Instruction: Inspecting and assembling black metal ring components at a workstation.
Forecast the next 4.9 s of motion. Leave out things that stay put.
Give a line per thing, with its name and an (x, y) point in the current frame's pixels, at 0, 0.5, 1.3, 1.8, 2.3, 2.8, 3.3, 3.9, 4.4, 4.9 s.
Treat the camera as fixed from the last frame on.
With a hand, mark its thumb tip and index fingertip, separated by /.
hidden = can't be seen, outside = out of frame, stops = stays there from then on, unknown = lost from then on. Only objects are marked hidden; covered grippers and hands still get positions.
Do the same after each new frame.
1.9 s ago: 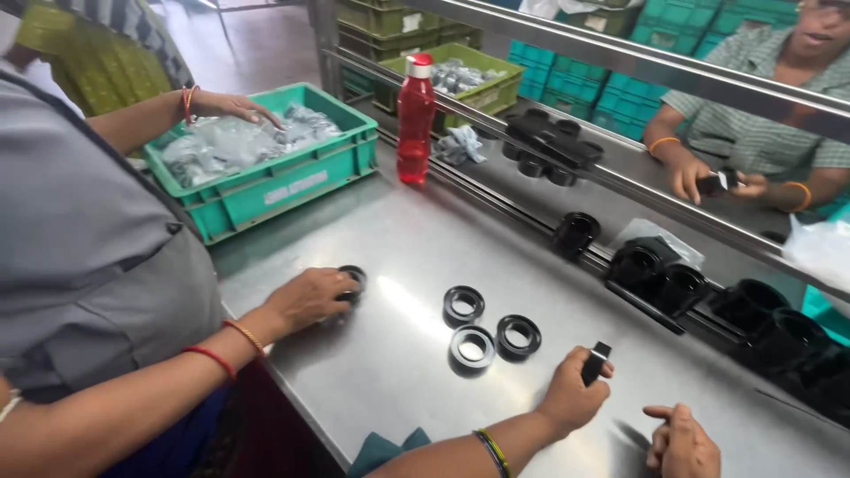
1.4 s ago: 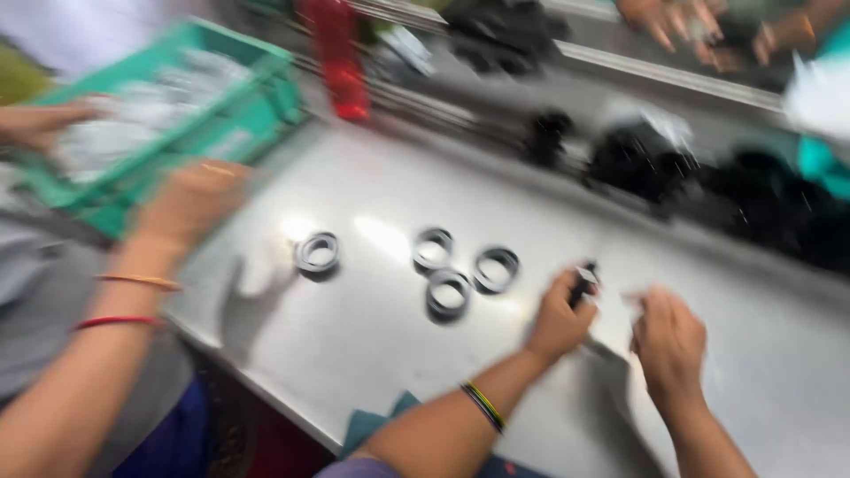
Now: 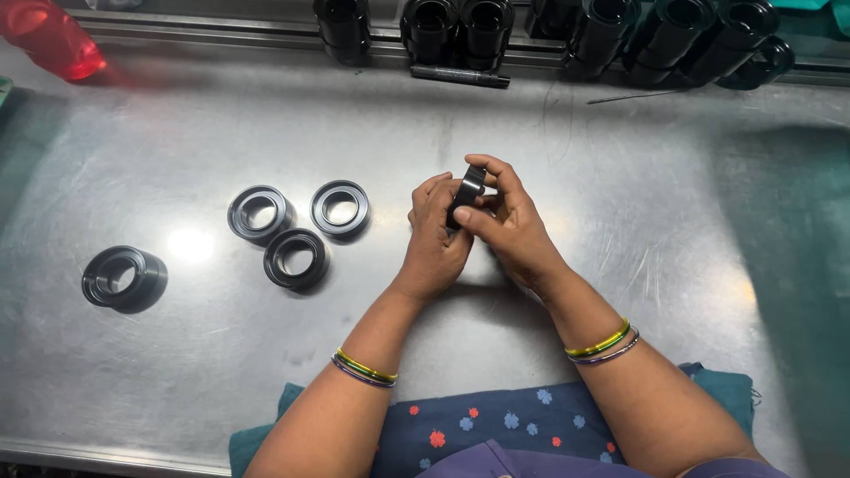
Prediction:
black metal ring: (466, 195) (434, 191) (606, 159) (649, 209) stops
black metal ring: (340, 210) (340, 210) (340, 179) (422, 177) (453, 203) (460, 197) (465, 205) (446, 204) (583, 138) (679, 150)
black metal ring: (259, 214) (259, 214) (259, 214) (259, 214) (259, 214) (259, 214) (259, 214) (259, 214) (312, 185) (406, 177)
left hand: (472, 223)/(476, 193) (409, 179)/(433, 192) (378, 188)/(333, 183) (403, 163)/(421, 179) (461, 225)/(463, 197) (457, 239)/(470, 194) (459, 233)/(469, 190) (396, 166)/(425, 195) (386, 199)/(338, 160) (426, 190)/(418, 182)
right hand: (472, 194)/(465, 167) (487, 181)/(468, 188) (577, 170)/(598, 160) (467, 175)/(448, 193) (446, 216)/(455, 172) (481, 175)/(455, 192) (484, 174)/(454, 194) (465, 203)/(449, 217) (553, 164)/(574, 152) (527, 161)/(532, 147)

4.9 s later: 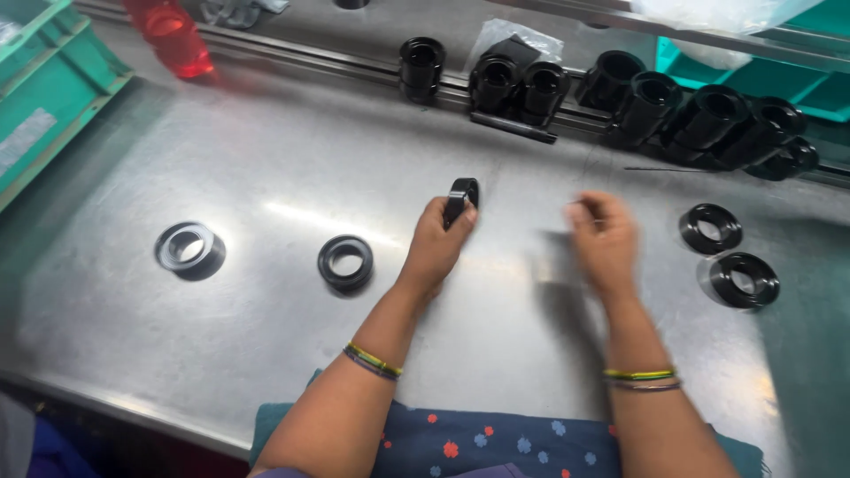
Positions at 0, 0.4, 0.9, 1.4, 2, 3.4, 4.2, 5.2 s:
black metal ring: (461, 202) (510, 230) (507, 232) (498, 229) (603, 209) (647, 218) stops
black metal ring: (345, 263) (345, 263) (345, 263) (345, 263) hidden (503, 229) (506, 228) (528, 216)
left hand: (472, 219)/(465, 210) (497, 258)/(508, 224) (493, 267)/(508, 225) (490, 232)/(497, 228) (418, 223)/(380, 225) (500, 257)/(511, 231) (500, 261)/(509, 236) (363, 191)/(335, 178)
right hand: (570, 209)/(576, 197) (517, 225)/(500, 214) (524, 224)/(502, 222) (530, 223)/(512, 222) (576, 226)/(592, 213) (510, 233)/(504, 206) (516, 221)/(500, 204) (519, 237)/(525, 223)

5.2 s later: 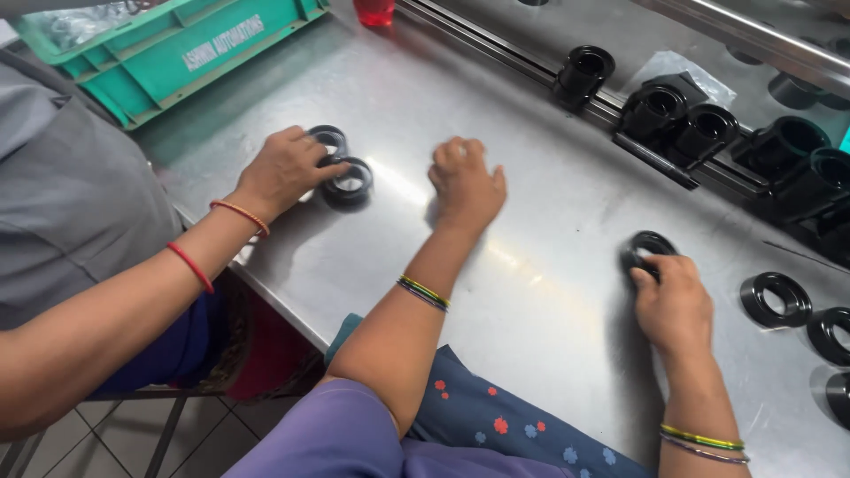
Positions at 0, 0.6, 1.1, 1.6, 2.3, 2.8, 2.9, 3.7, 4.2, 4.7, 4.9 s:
black metal ring: (649, 255) (713, 272) stops
black metal ring: (347, 182) (389, 201) (494, 237) (500, 242) (500, 242) (500, 242) (500, 242) (590, 232) (653, 270) stops
black metal ring: (325, 143) (407, 162) (557, 211) (627, 253) (637, 265) (607, 247) (590, 254) (813, 384) stops
left hand: (501, 172)/(482, 152) (481, 189)/(443, 145) (564, 239)/(550, 222) (605, 281)/(627, 255) (607, 292)/(640, 265) (583, 215)/(600, 243) (565, 207)/(583, 242) (590, 230)/(568, 239) (608, 290)/(642, 260) (605, 300)/(639, 270) (615, 296)/(638, 277)
right hand: (635, 269)/(646, 259) (626, 270)/(638, 259) (661, 265)/(661, 259) (641, 258)/(646, 237) (637, 267)/(643, 235) (650, 260)/(627, 261) (643, 259)/(617, 261) (641, 269)/(634, 275) (661, 266)/(636, 255) (663, 270)/(641, 248) (653, 268)/(644, 245)

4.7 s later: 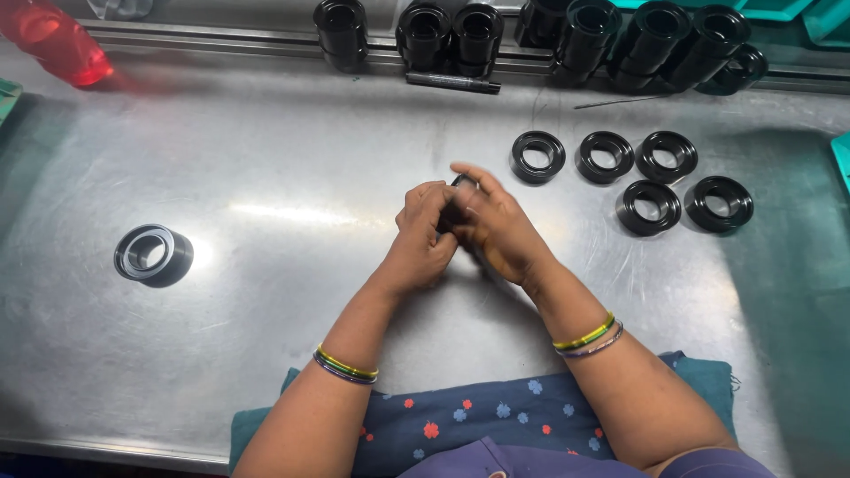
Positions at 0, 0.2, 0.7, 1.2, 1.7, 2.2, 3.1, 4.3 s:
black metal ring: (604, 157) (604, 157) (604, 157) (604, 157) (604, 157) (622, 147) outside hidden
black metal ring: (537, 157) (537, 157) (537, 157) (537, 157) (533, 161) (601, 149) outside hidden
black metal ring: (454, 203) (453, 200) (423, 200) (508, 156) (508, 164) (595, 154) outside hidden
left hand: (450, 238)/(461, 195) (455, 231)/(462, 202) (386, 172)/(412, 200) (412, 176)/(419, 183) (430, 202)/(420, 191) (420, 212)/(413, 199) (405, 180)/(397, 180) (427, 223)/(422, 220)
right hand: (462, 193)/(446, 176) (457, 195)/(447, 172) (466, 184)/(452, 196) (493, 175)/(510, 161) (512, 176)/(527, 133) (571, 162)/(587, 120) outside outside

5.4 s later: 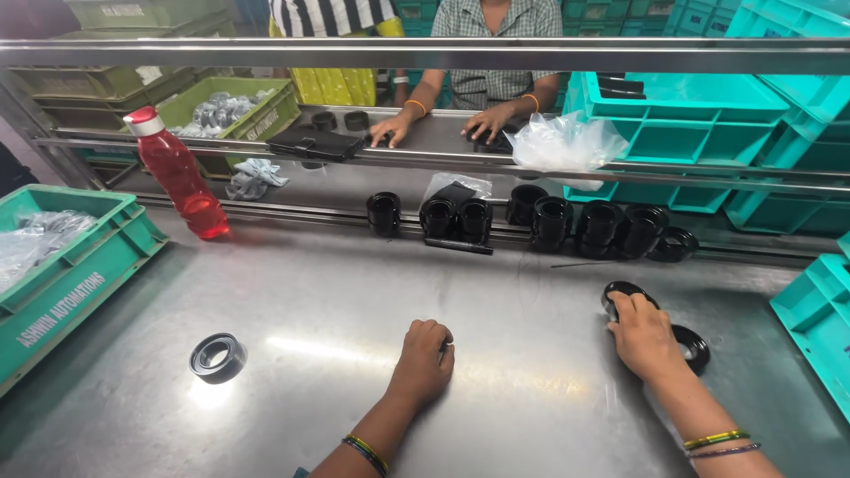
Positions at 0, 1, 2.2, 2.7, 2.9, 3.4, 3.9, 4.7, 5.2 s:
black metal ring: (685, 351) (710, 334) outside hidden hidden hidden hidden hidden hidden
black metal ring: (627, 300) (692, 340) outside hidden hidden hidden hidden hidden hidden
black metal ring: hidden (675, 348) outside hidden hidden hidden hidden hidden hidden
left hand: (449, 348)/(448, 346) (452, 348)/(450, 347) (448, 334)/(446, 329) (448, 359)/(445, 355) (448, 336)/(445, 332) (465, 351)/(461, 349) outside/(407, 429) outside outside
right hand: (609, 327)/(612, 296) (682, 349)/(683, 328) outside unknown

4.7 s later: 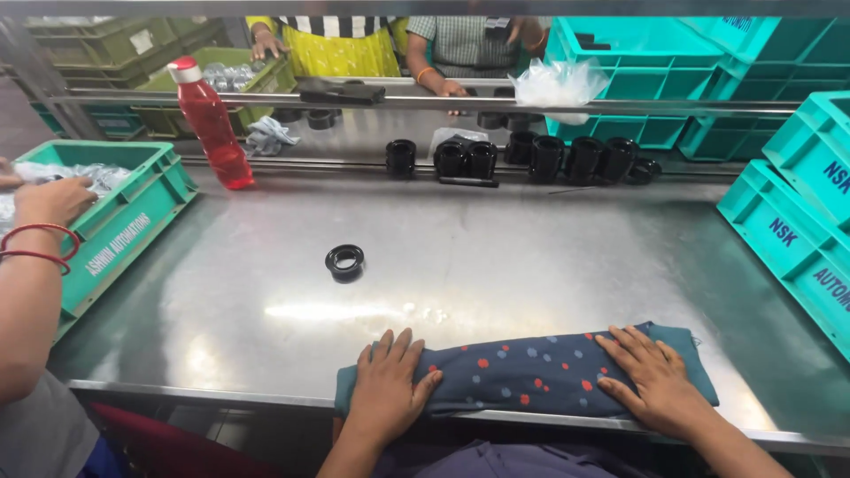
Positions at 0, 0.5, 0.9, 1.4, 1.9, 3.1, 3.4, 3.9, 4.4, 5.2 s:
black metal ring: (345, 262) (345, 262) (345, 262) (345, 262) (413, 271) (491, 246) (494, 240) (494, 231) (506, 238) (498, 234)
black metal ring: hidden hidden (242, 280) (268, 270) (337, 270) (372, 249) stops
folded navy floral and teal cloth: (521, 373) (523, 389) (525, 400) (513, 392) stops
left hand: (439, 377)/(419, 343) (441, 370)/(418, 353) (399, 353)/(380, 320) (336, 264)/(297, 254) (406, 262)/(370, 248) (501, 281)/(495, 255) (513, 290)/(510, 260) (506, 267)/(482, 253) (476, 248)/(454, 226) (509, 279)/(495, 268)
right hand: (605, 384)/(600, 336) (611, 359)/(624, 367) (601, 345)/(599, 307) (487, 251)/(471, 241) (480, 258)/(467, 267) (526, 236)/(483, 247) (530, 234)/(484, 240) (520, 228)/(495, 225) (532, 238)/(505, 228) (514, 232)/(499, 222)

